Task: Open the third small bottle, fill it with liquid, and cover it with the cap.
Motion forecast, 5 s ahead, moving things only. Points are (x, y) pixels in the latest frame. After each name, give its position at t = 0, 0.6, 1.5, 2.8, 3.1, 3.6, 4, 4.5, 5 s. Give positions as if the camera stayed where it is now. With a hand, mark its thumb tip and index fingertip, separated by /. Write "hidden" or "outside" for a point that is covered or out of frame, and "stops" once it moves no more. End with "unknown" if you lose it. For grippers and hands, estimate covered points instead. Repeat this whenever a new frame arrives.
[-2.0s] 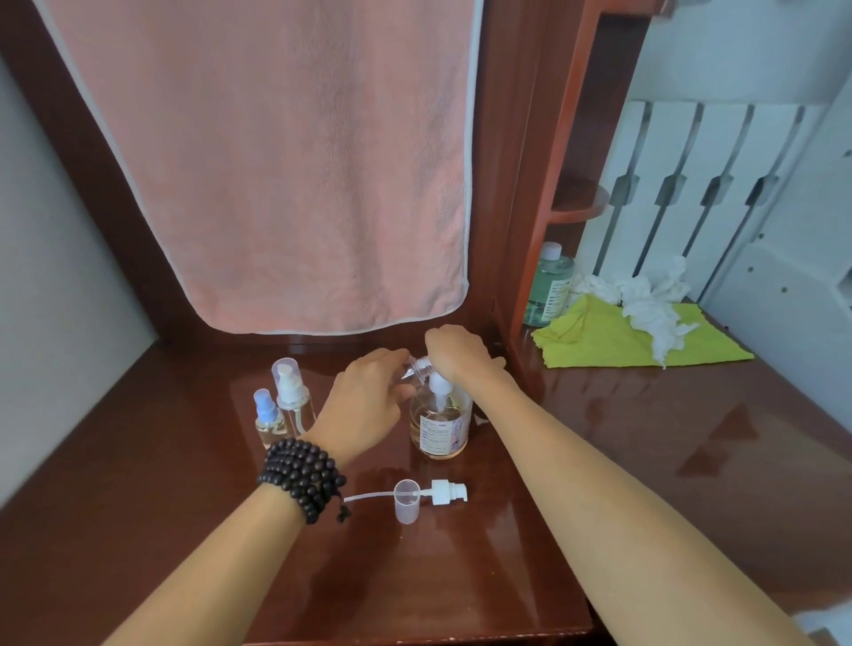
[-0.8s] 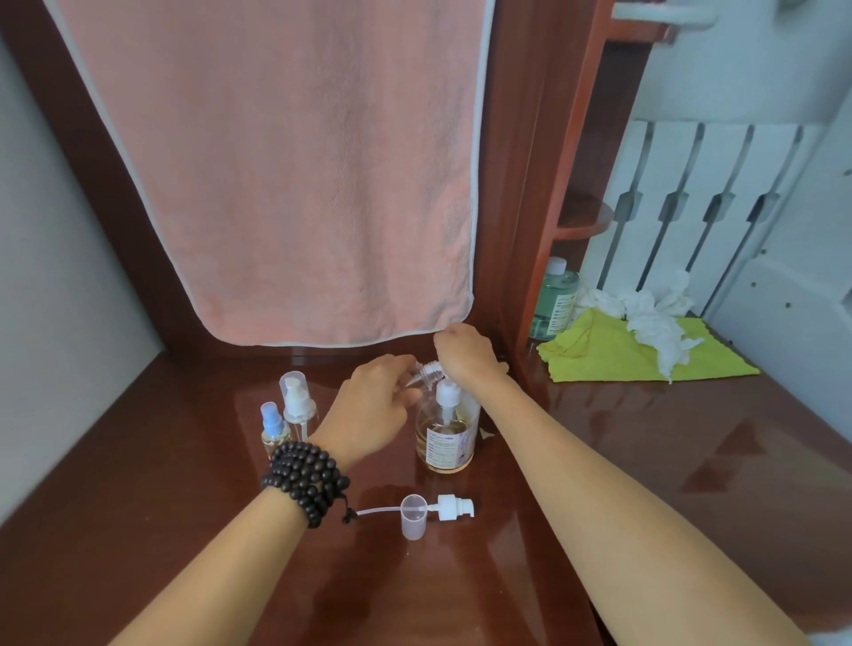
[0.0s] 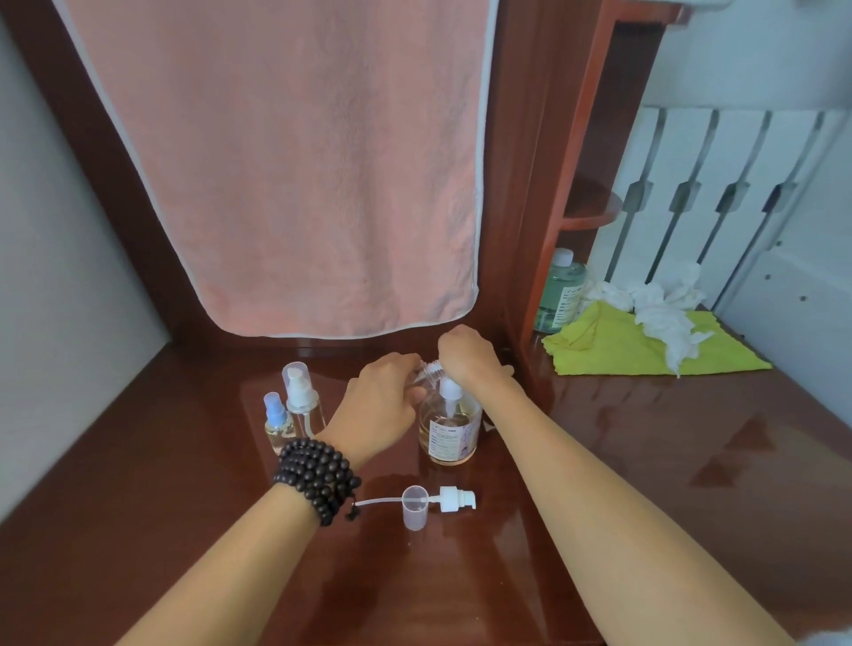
left hand: (417, 388)/(422, 367) (418, 391)/(424, 373) (415, 378)/(420, 350) (417, 391)/(422, 375) (417, 379)/(418, 350) (414, 380)/(418, 355) (416, 390)/(421, 369) (416, 391)/(422, 369) (417, 393)/(422, 377)
right hand: (449, 347)/(442, 353) (458, 349)/(446, 357) (449, 330)/(439, 352) (452, 350)/(446, 358) (439, 333)/(436, 353) (442, 335)/(438, 346) (451, 345)/(444, 352) stops

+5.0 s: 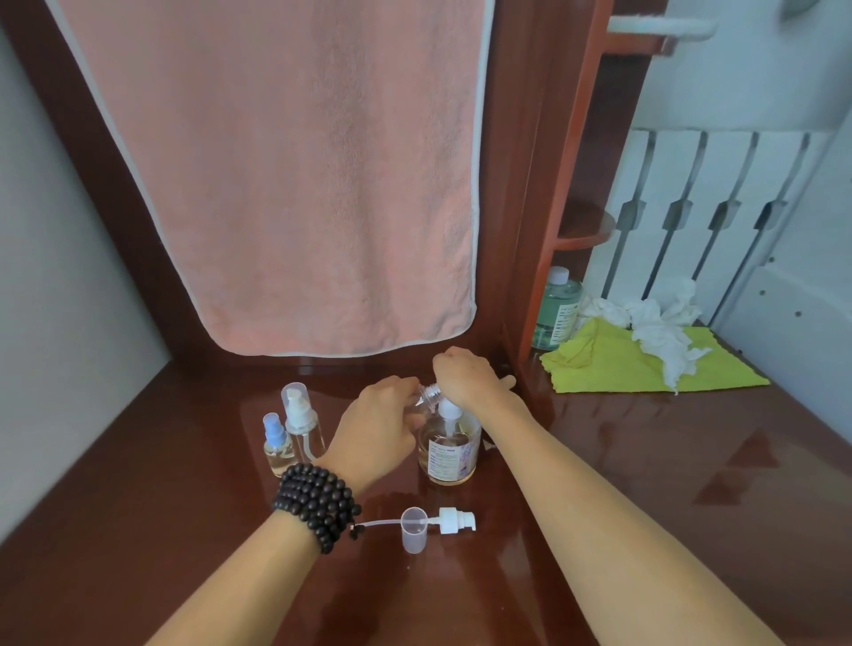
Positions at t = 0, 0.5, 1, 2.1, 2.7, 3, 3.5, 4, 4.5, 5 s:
left hand: (415, 413)/(420, 396) (416, 411)/(420, 395) (413, 410)/(418, 399) (415, 413)/(419, 402) (412, 409)/(417, 396) (414, 398)/(420, 373) (414, 396)/(419, 364) (412, 398)/(419, 368) (416, 399)/(418, 381) (411, 403)/(419, 384)
right hand: (444, 363)/(439, 378) (450, 364)/(440, 378) (447, 365)/(438, 379) (458, 363)/(445, 374) (451, 365)/(440, 377) (450, 345)/(441, 364) (450, 345)/(443, 367) (448, 346)/(445, 367) (453, 349)/(447, 366) (454, 359)/(448, 375)

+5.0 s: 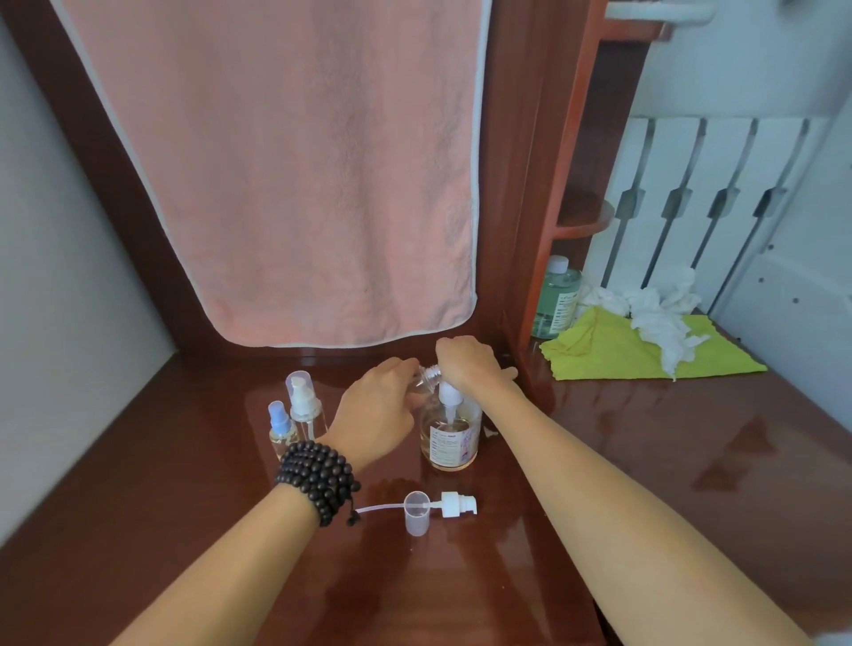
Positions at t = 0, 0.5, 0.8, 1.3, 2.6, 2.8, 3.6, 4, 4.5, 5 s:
right hand: (454, 348)/(449, 364) (453, 342)/(446, 362) (455, 333)/(448, 358) (456, 336)/(449, 357) (461, 358)/(447, 364) (454, 338)/(444, 356) (458, 349)/(445, 356) (452, 341)/(441, 351) (453, 335)/(440, 344) (455, 330)/(443, 340)

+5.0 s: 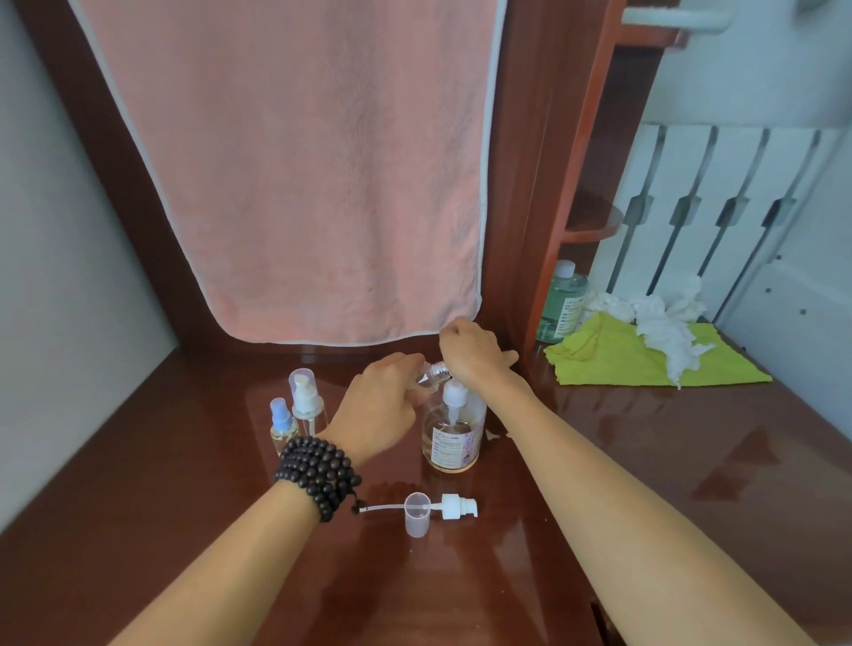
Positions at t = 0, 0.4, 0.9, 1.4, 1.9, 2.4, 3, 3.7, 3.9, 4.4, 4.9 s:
right hand: (459, 331)/(447, 340) (459, 351)/(447, 358) (450, 351)/(444, 361) (464, 352)/(450, 358) (464, 348)/(449, 360) (465, 347)/(449, 355) (464, 350)/(450, 357) (458, 339)/(449, 353) (457, 327)/(449, 342) (457, 327)/(444, 347) (460, 328)/(447, 352)

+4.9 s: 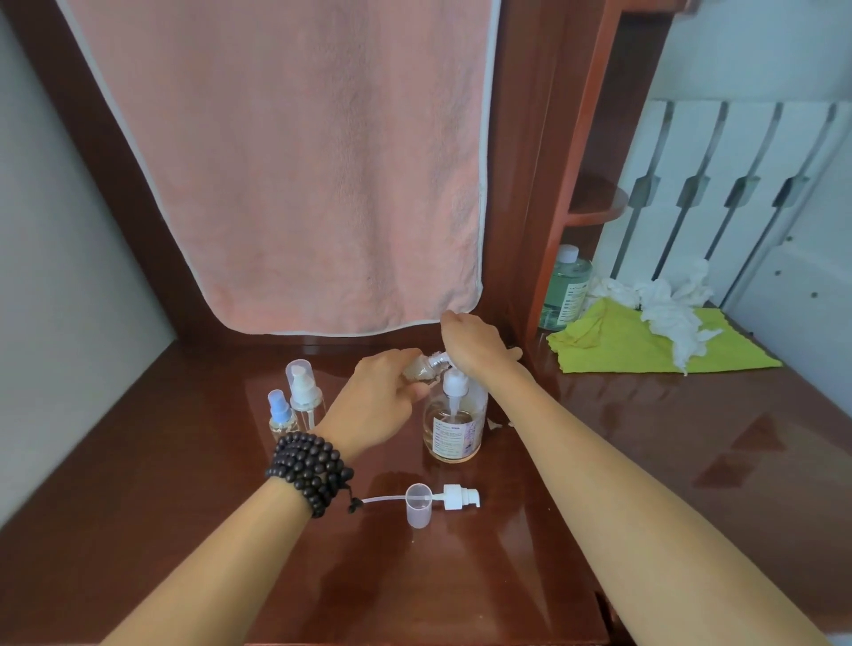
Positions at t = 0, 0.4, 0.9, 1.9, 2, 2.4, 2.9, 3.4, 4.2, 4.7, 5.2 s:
small clear plastic bottle: (422, 369) (421, 376) (420, 376) (397, 372) (397, 392) (377, 429) (372, 458) (348, 461) (364, 465) (382, 457) (384, 446)
white pump top with dip tube: (453, 497) (453, 497) (453, 497) (453, 497) (453, 497) (453, 497) (453, 490) (484, 414) (484, 391) (427, 397) (432, 420)
left hand: (421, 382)/(424, 368) (421, 389)/(423, 370) (418, 387)/(423, 380) (409, 378)/(401, 358) (410, 378)/(396, 356) (392, 416)/(372, 385) (389, 449)/(367, 417) (374, 451)/(352, 425) (390, 459)/(367, 432) (416, 454)/(406, 420) (427, 456)/(421, 412)
right hand: (460, 317)/(447, 341) (465, 338)/(455, 347) (466, 335)/(456, 345) (468, 301)/(458, 318) (461, 299)/(448, 306) (453, 410)/(429, 409) (461, 497)/(453, 483) (490, 418)/(479, 411) (486, 385)/(478, 395) (435, 408)/(417, 381) (410, 391)/(461, 421)

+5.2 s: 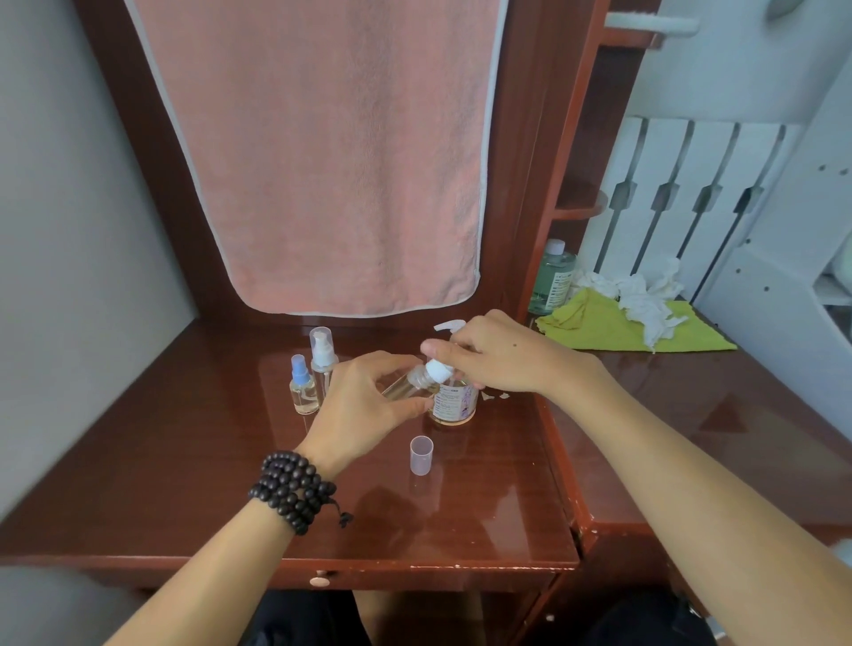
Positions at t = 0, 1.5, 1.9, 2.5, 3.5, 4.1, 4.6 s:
small clear plastic bottle: (398, 390) (401, 391) (395, 382) (399, 385) (352, 416) (365, 420) (359, 409)
white pump top with dip tube: (438, 370) (434, 374) (433, 373) (430, 368) (361, 369) (374, 370) (365, 367)
translucent plastic cap: (421, 456) (421, 456) (421, 456) (421, 456) hidden (376, 356) (368, 354)
left hand: (433, 399)/(429, 364) (436, 402)/(433, 364) (429, 396)/(427, 365) (431, 398)/(425, 362) (368, 400)/(365, 384) (379, 401)/(380, 379) (361, 410)/(349, 374)
right hand: (421, 344)/(461, 374) (420, 362)/(446, 385) (429, 348)/(447, 375) (428, 370)/(433, 370) (398, 393)/(410, 393) (379, 360)/(382, 345) (369, 359)/(372, 349)

